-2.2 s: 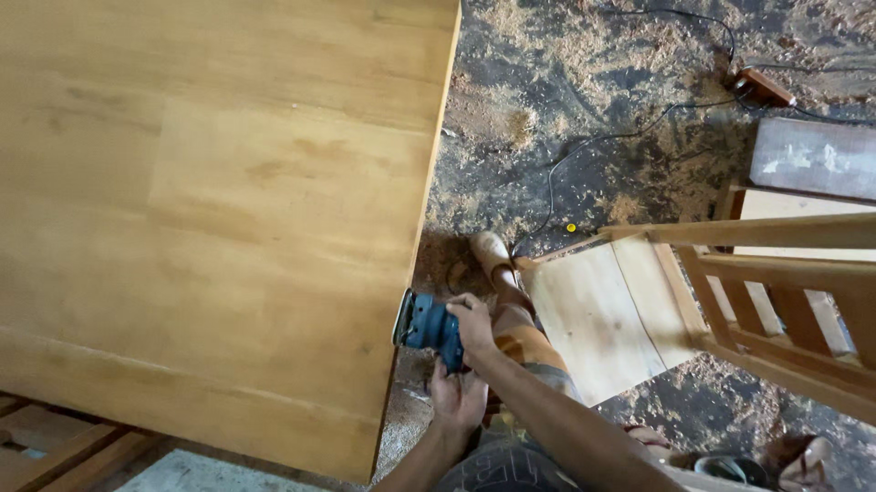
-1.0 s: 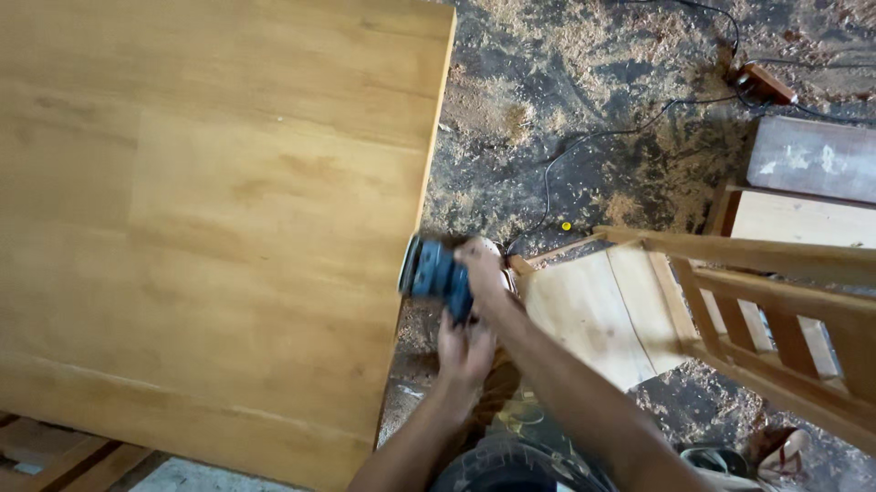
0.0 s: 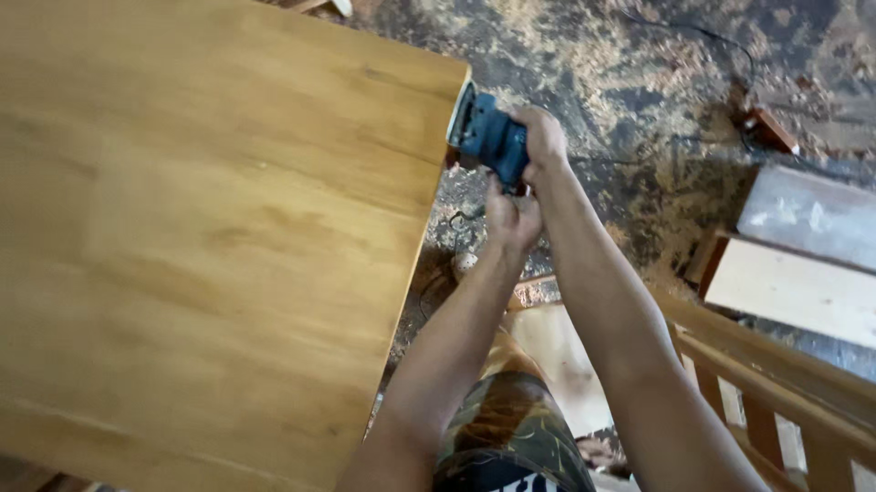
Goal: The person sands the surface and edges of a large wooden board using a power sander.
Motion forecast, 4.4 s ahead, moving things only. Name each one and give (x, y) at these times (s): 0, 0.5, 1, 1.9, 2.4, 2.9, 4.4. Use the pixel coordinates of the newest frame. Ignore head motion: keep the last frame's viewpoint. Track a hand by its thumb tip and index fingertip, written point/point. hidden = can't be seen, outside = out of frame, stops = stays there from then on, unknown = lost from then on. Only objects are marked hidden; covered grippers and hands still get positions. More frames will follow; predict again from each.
blue power sander: (487, 134) (437, 322) (409, 427) (438, 489) (452, 399) (402, 422) outside
left hand: (497, 174)/(516, 160) (445, 352)/(460, 334) (415, 442)/(424, 428) (480, 484)/(463, 462) (468, 420)/(471, 420) (425, 437)/(428, 426) outside
right hand: (515, 116)/(508, 121) (461, 301)/(458, 297) (416, 470)/(412, 422) outside (322, 443)/(318, 442) (278, 453)/(244, 477) (281, 467)/(247, 490)

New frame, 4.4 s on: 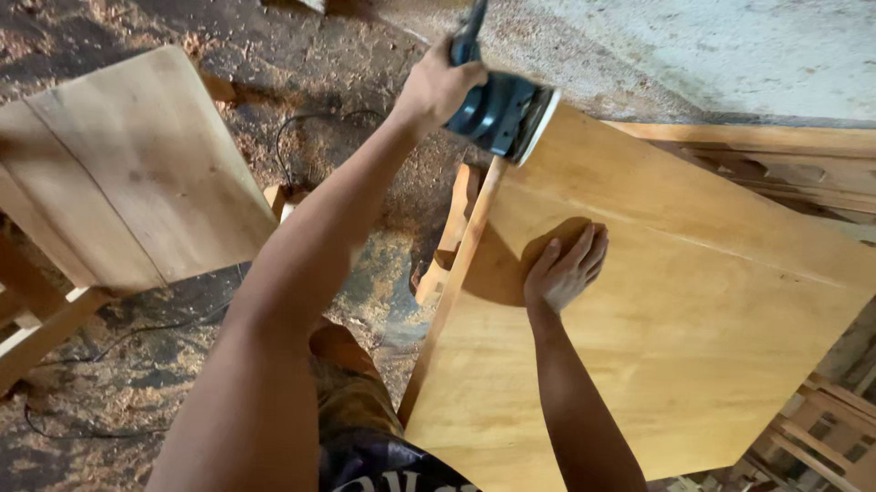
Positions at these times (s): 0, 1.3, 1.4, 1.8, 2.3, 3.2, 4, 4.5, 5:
blue power sander: (501, 111) (505, 111) (500, 124) (416, 324) (456, 235) (415, 312) (524, 103) (411, 360) (430, 292)
left hand: (480, 79)/(466, 60) (480, 80)/(466, 66) (474, 95)/(459, 79) (398, 303)/(385, 279) (426, 210)/(418, 196) (396, 299)/(385, 278) (519, 60)/(496, 57) (395, 367)/(379, 333) (409, 280)/(402, 261)

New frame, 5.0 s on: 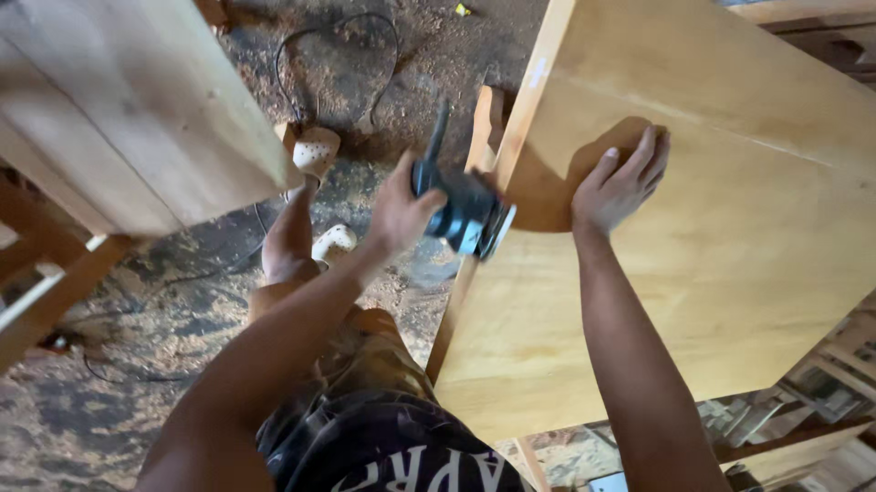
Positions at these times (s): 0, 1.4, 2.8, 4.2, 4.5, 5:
blue power sander: (465, 213) (401, 444) (392, 482) (411, 461) (410, 466) (378, 439)
left hand: (441, 200)/(431, 180) (386, 445)/(381, 434) outside/(342, 491) outside/(342, 480) outside/(340, 479) (314, 422)/(310, 412)
right hand: (615, 149)/(653, 127) outside (374, 482)/(383, 472) (414, 467)/(413, 452) (412, 479)/(417, 462) (368, 470)/(376, 454)

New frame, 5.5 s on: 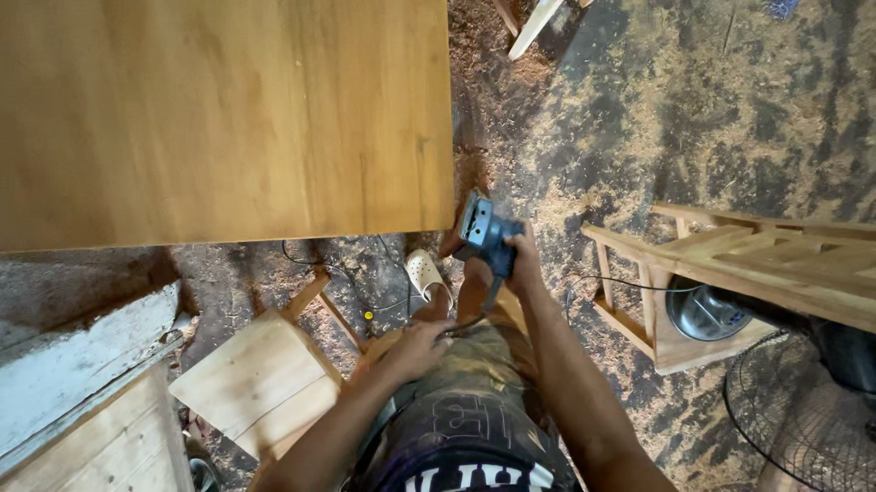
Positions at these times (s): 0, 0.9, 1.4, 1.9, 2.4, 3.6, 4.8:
blue power sander: (487, 234) (483, 133) (483, 228) (481, 124) outside (477, 12) outside
left hand: (448, 341)/(449, 328) (367, 107)/(333, 69) (369, 103)/(335, 68) (371, 97)/(337, 56) stops
right hand: (509, 240)/(509, 220) (504, 127)/(505, 114) (502, 223)/(501, 203) (503, 117)/(505, 103) outside (498, 7)/outside outside

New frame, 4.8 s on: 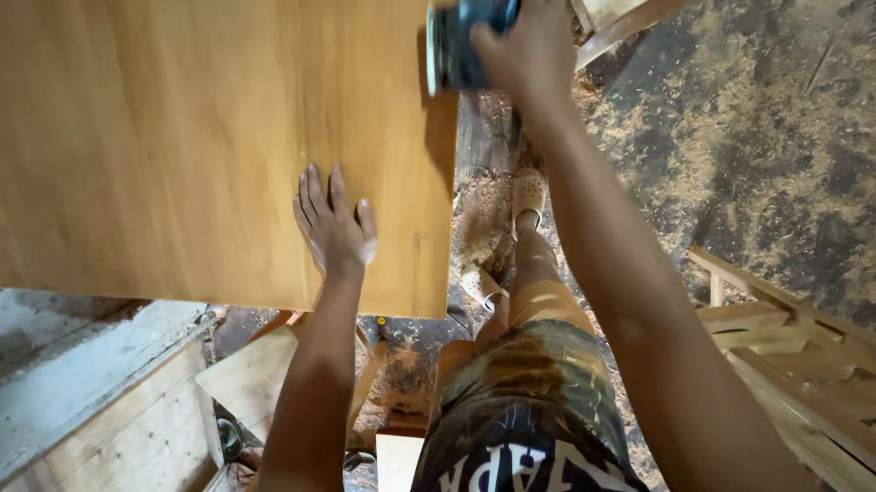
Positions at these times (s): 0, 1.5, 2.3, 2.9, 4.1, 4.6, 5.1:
blue power sander: (465, 42) (489, 109) (497, 13) (493, 35) (487, 11) (490, 143) outside
left hand: (364, 202)/(333, 166) (374, 28)/outside outside outside outside outside outside
right hand: (480, 40)/(514, 10) (508, 101)/(517, 87) outside (515, 26)/(527, 13) (508, 12)/outside (501, 148)/(523, 119) outside

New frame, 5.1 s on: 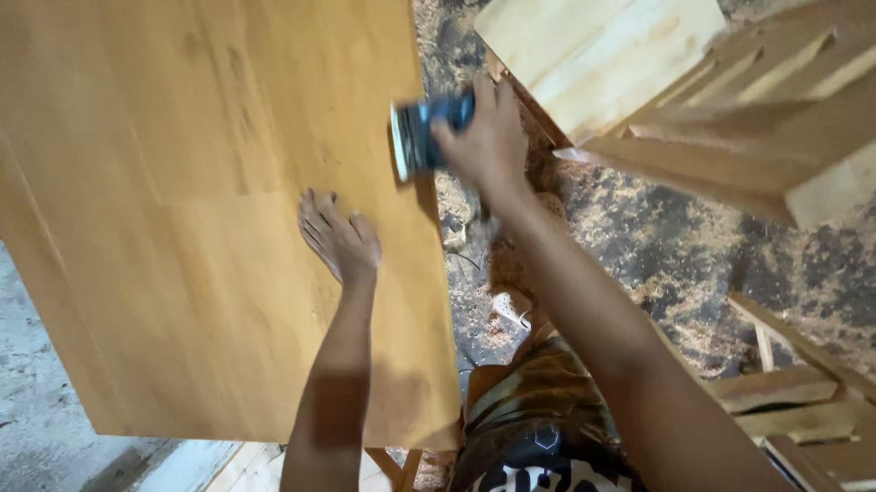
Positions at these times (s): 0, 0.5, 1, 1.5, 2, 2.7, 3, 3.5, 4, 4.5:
blue power sander: (428, 133) (418, 106) (424, 196) outside outside (453, 92) outside (447, 88) (446, 109) (450, 110)
left hand: (357, 214)/(329, 194) (358, 213)/(331, 193) (352, 219)/(331, 197) (356, 216)/(333, 194) (350, 211)/(328, 188) outside outside outside outside outside
right hand: (439, 127)/(470, 94) (425, 107)/(449, 56) (428, 211)/(443, 160) outside outside (471, 75)/(479, 61) outside (469, 75)/(483, 56) (469, 98)/(481, 80) (472, 97)/(481, 81)

